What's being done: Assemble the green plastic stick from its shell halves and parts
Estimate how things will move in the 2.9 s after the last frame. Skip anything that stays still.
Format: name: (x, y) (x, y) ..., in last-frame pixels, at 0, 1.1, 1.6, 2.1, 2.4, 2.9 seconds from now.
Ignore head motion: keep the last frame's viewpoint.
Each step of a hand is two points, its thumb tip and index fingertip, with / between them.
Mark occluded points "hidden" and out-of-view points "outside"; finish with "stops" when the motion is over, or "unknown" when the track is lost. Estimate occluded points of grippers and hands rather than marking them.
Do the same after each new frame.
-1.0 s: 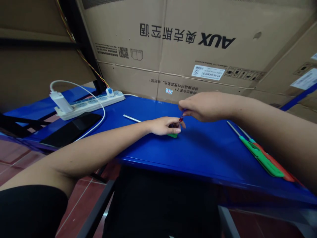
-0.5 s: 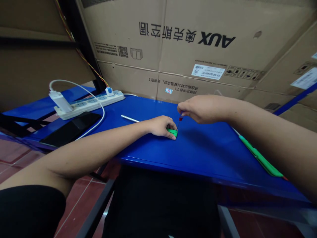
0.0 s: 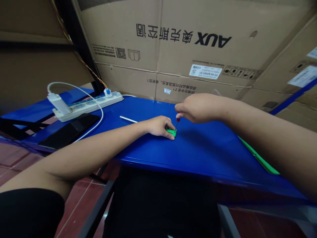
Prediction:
green plastic stick with metal tube: (170, 133) (170, 133) (170, 132) (170, 132) (167, 132) (174, 141)
small red-handled screwdriver: (178, 119) (178, 119) (178, 119) (178, 120) (201, 126) (197, 135)
left hand: (174, 140)/(175, 134) (174, 140)/(175, 134) (173, 140)/(175, 134) (173, 140)/(175, 135) (166, 142)/(172, 127) (169, 144)/(176, 137)
right hand: (179, 116)/(181, 115) (178, 117)/(180, 116) (179, 116)/(181, 118) (178, 117)/(182, 117) (204, 123)/(204, 126) (179, 155)/(172, 140)

